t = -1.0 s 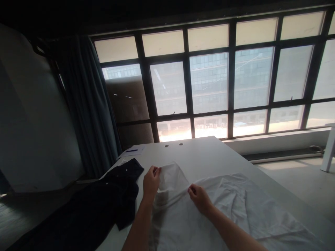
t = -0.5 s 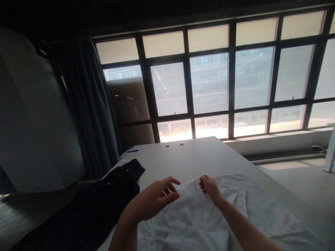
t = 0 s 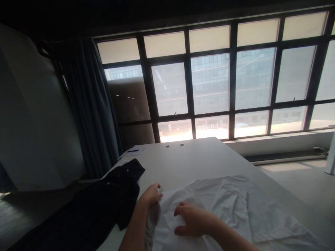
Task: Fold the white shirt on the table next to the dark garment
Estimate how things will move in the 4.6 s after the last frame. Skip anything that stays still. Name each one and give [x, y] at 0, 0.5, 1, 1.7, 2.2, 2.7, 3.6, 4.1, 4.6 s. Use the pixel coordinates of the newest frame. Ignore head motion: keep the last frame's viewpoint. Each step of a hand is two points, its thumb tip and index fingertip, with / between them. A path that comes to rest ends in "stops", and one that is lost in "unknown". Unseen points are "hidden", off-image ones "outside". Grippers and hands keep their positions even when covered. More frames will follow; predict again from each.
left hand: [160, 195]/[161, 190] [158, 190]/[158, 185] [159, 189]/[157, 185] [156, 186]/[157, 187] [162, 188]/[162, 188] [182, 192]/[182, 186] [189, 204]/[184, 190] [173, 223]/[169, 201] outside/[172, 223]
right hand: [178, 234]/[174, 215] [189, 243]/[179, 242] [194, 188]/[191, 183] [190, 196]/[189, 184] [190, 195]/[192, 182] [190, 195]/[190, 183] [190, 205]/[191, 188] [232, 225]/[226, 205] [236, 240]/[230, 215]

